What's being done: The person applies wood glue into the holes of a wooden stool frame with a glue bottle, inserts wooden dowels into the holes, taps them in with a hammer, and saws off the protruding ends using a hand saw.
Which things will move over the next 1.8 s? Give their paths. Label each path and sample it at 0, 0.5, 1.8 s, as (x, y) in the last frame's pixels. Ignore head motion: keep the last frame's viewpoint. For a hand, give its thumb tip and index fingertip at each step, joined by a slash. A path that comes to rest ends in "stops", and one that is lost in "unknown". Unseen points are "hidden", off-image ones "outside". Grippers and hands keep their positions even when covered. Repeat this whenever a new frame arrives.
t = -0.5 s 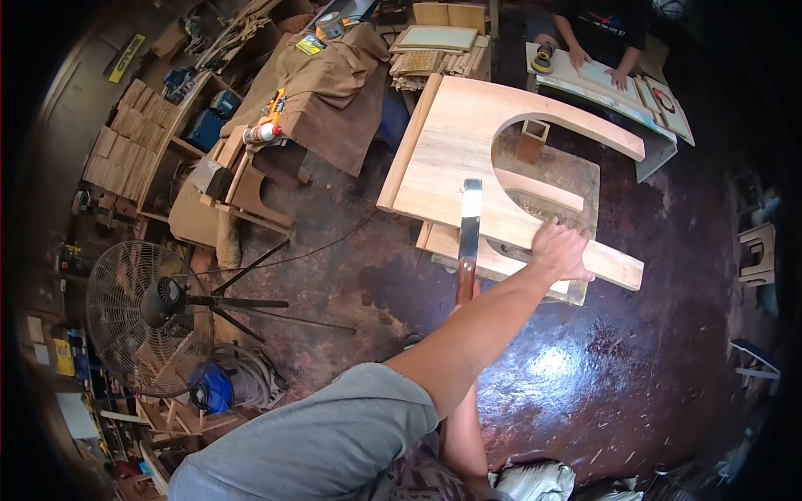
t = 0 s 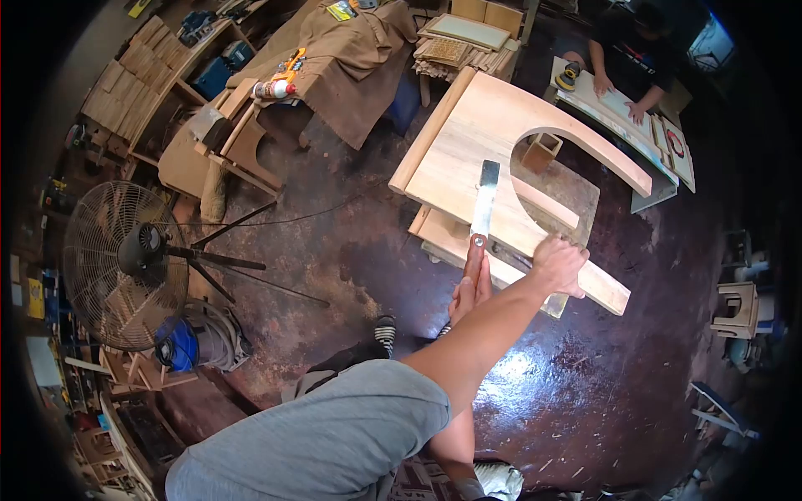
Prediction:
hand saw with wooden handle: (480, 230) (478, 230) (431, 268)
right hand: (467, 279)/(487, 257) (462, 276)/(484, 255) (433, 340)/(441, 314)

